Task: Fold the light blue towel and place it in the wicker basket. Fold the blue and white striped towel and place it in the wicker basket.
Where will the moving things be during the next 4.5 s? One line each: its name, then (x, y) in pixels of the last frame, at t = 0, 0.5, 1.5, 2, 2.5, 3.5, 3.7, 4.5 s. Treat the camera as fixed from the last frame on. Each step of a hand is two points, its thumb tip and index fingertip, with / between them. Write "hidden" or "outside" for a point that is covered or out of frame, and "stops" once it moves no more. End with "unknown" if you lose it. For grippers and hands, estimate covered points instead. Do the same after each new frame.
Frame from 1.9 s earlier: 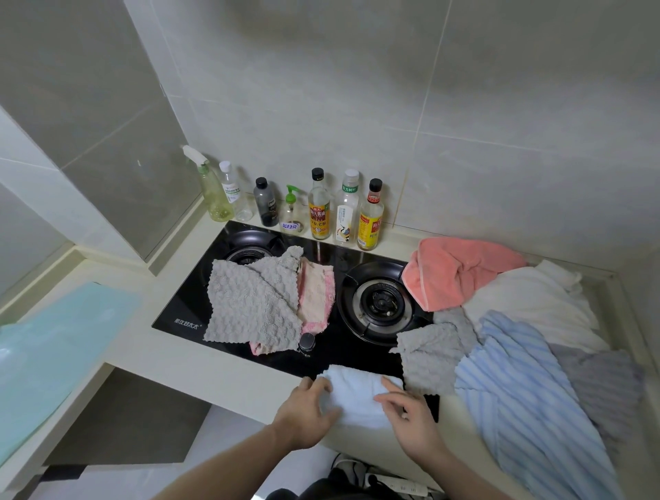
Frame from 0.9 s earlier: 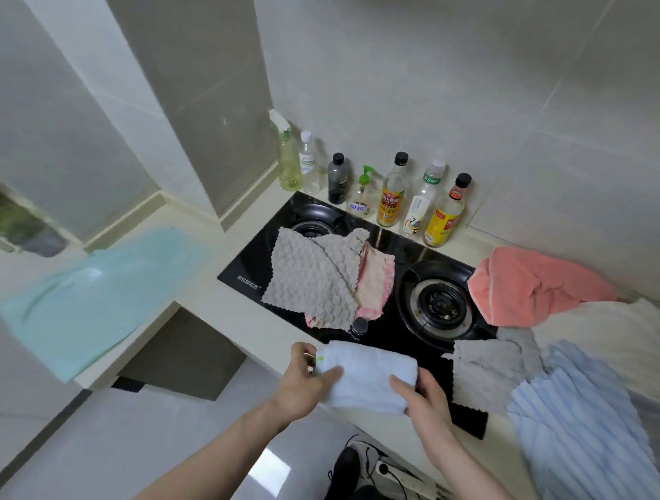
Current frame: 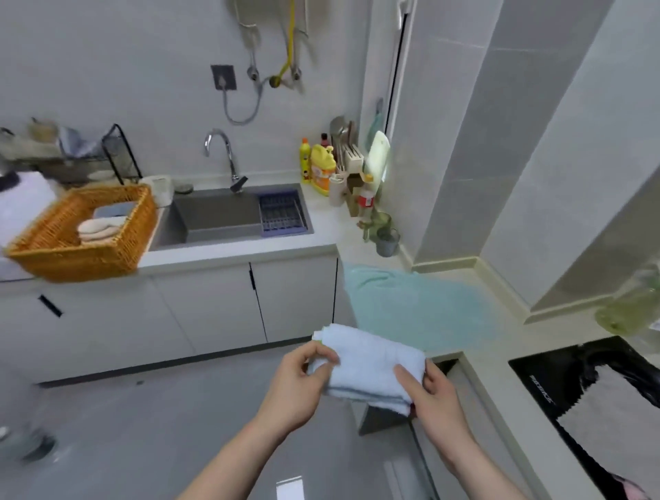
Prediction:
light blue towel: (368, 368) (227, 271) (55, 206) (50, 197) (64, 209) (69, 220) (66, 219) (35, 192)
left hand: (325, 372)/(336, 369) (199, 293)/(209, 274) (36, 228)/(41, 213) (37, 218)/(42, 209) (53, 226)/(60, 221) (64, 237)/(75, 229) (63, 234)/(75, 229) (93, 192)/(101, 182)
right hand: (395, 371)/(396, 362) (258, 274)/(257, 277) (96, 210)/(98, 206) (86, 199)/(90, 200) (93, 215)/(98, 215) (100, 228)/(120, 221) (93, 235)/(102, 231) (113, 212)/(120, 202)

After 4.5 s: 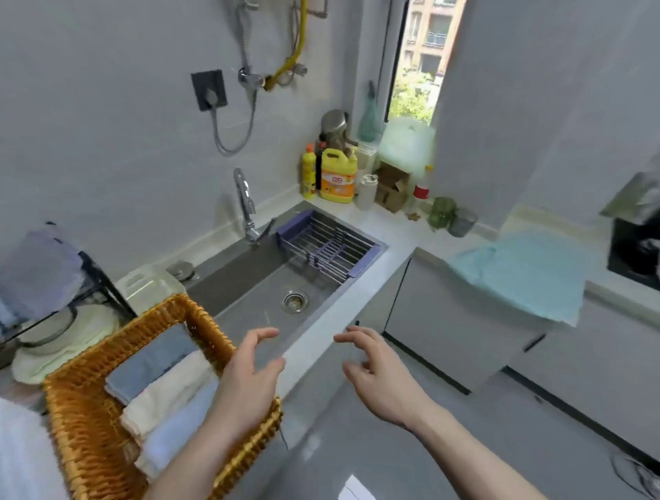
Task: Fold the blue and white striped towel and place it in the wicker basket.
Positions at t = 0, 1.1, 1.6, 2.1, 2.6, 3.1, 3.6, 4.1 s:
left hand: (279, 354)/(281, 330) outside outside outside outside outside outside outside
right hand: (349, 360)/(335, 339) outside outside outside outside outside outside outside

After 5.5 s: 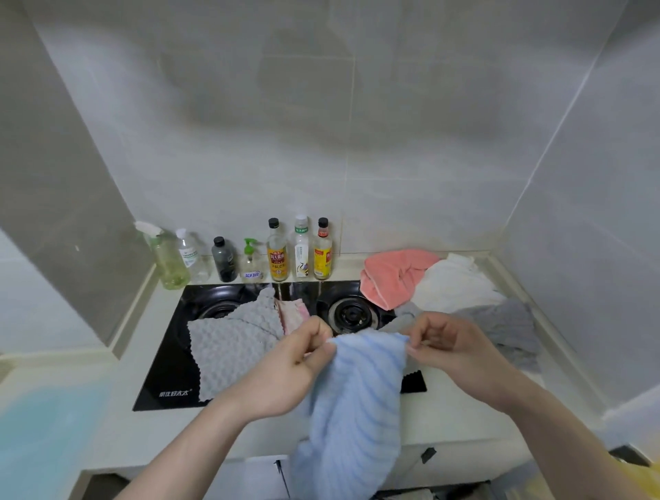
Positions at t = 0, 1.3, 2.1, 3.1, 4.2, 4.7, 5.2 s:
blue and white striped towel: (354, 412) (320, 405) (343, 392) (363, 206) (367, 406) (367, 384) (365, 366)
left hand: (333, 341)/(325, 353) (321, 356)/(285, 341) (276, 334)/(256, 333) (260, 35)/(268, 54) (302, 404)/(275, 407) (308, 328)/(298, 340) (307, 301)/(312, 306)
right hand: (406, 350)/(415, 352) (356, 353)/(381, 361) (399, 333)/(430, 342) (524, 67)/(509, 61) (449, 410)/(474, 422) (433, 341)/(443, 348) (422, 312)/(428, 318)

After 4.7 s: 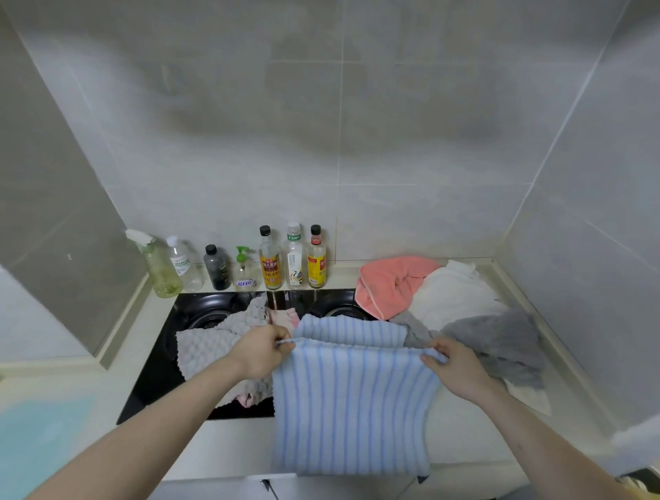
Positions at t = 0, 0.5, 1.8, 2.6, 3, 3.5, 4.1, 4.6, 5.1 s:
blue and white striped towel: (353, 402) (354, 379) (350, 356) (353, 350) (355, 372) (351, 389) (353, 415) (351, 412) (351, 418)
left hand: (291, 343)/(279, 355) (294, 313)/(298, 318) (313, 323)/(306, 304) (308, 312)/(306, 306) (298, 323)/(317, 321) (287, 338)/(304, 335) (279, 400)/(297, 403) (276, 430)/(291, 436) (297, 445)/(302, 445)
right hand: (423, 357)/(433, 365) (415, 324)/(421, 330) (391, 326)/(386, 320) (399, 323)/(402, 321) (403, 344)/(382, 321) (401, 349)/(408, 350) (432, 420)/(422, 409) (436, 451)/(412, 441) (413, 453)/(408, 453)

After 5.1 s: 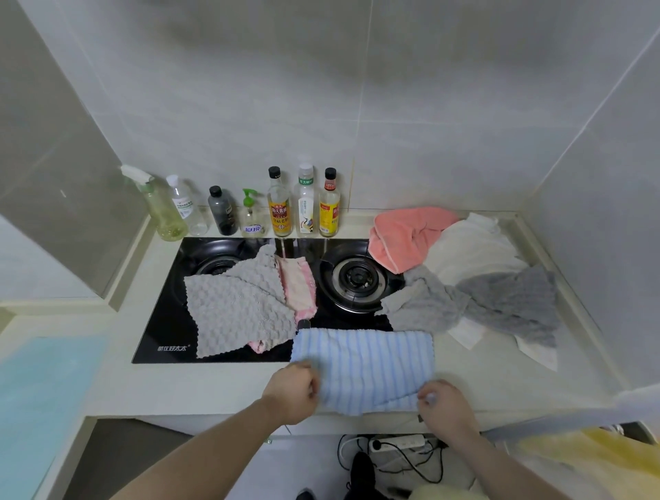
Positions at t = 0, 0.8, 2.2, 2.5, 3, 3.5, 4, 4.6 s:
left hand: (311, 392)/(315, 391) (351, 401)/(355, 370) (322, 382)/(331, 359) (306, 386)/(314, 361) (320, 407)/(333, 397) (320, 430)/(330, 394) (314, 398)/(324, 387) (339, 354)/(335, 336)
right hand: (422, 403)/(418, 402) (414, 362)/(430, 356) (380, 344)/(380, 335) (342, 358)/(346, 337) (368, 406)/(362, 383) (356, 391)/(354, 389) (355, 403)/(351, 401) (374, 344)/(381, 331)

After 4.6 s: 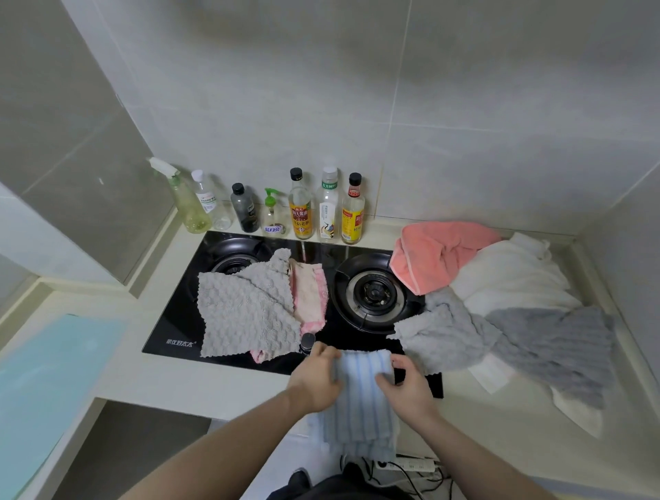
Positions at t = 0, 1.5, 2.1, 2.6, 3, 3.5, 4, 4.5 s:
blue and white striped towel: (359, 400) (374, 394) (371, 397) (370, 397) (369, 395) (258, 426) outside outside
left hand: (338, 380)/(337, 358) (345, 397)/(350, 388) (347, 392)/(343, 392) (348, 402)/(348, 399) (344, 400)/(348, 396) (228, 430)/(205, 454) outside outside
right hand: (378, 374)/(388, 360) (404, 403)/(398, 397) (395, 403)/(403, 385) (390, 409)/(404, 395) (387, 410)/(400, 394) (291, 436)/(297, 401) outside outside

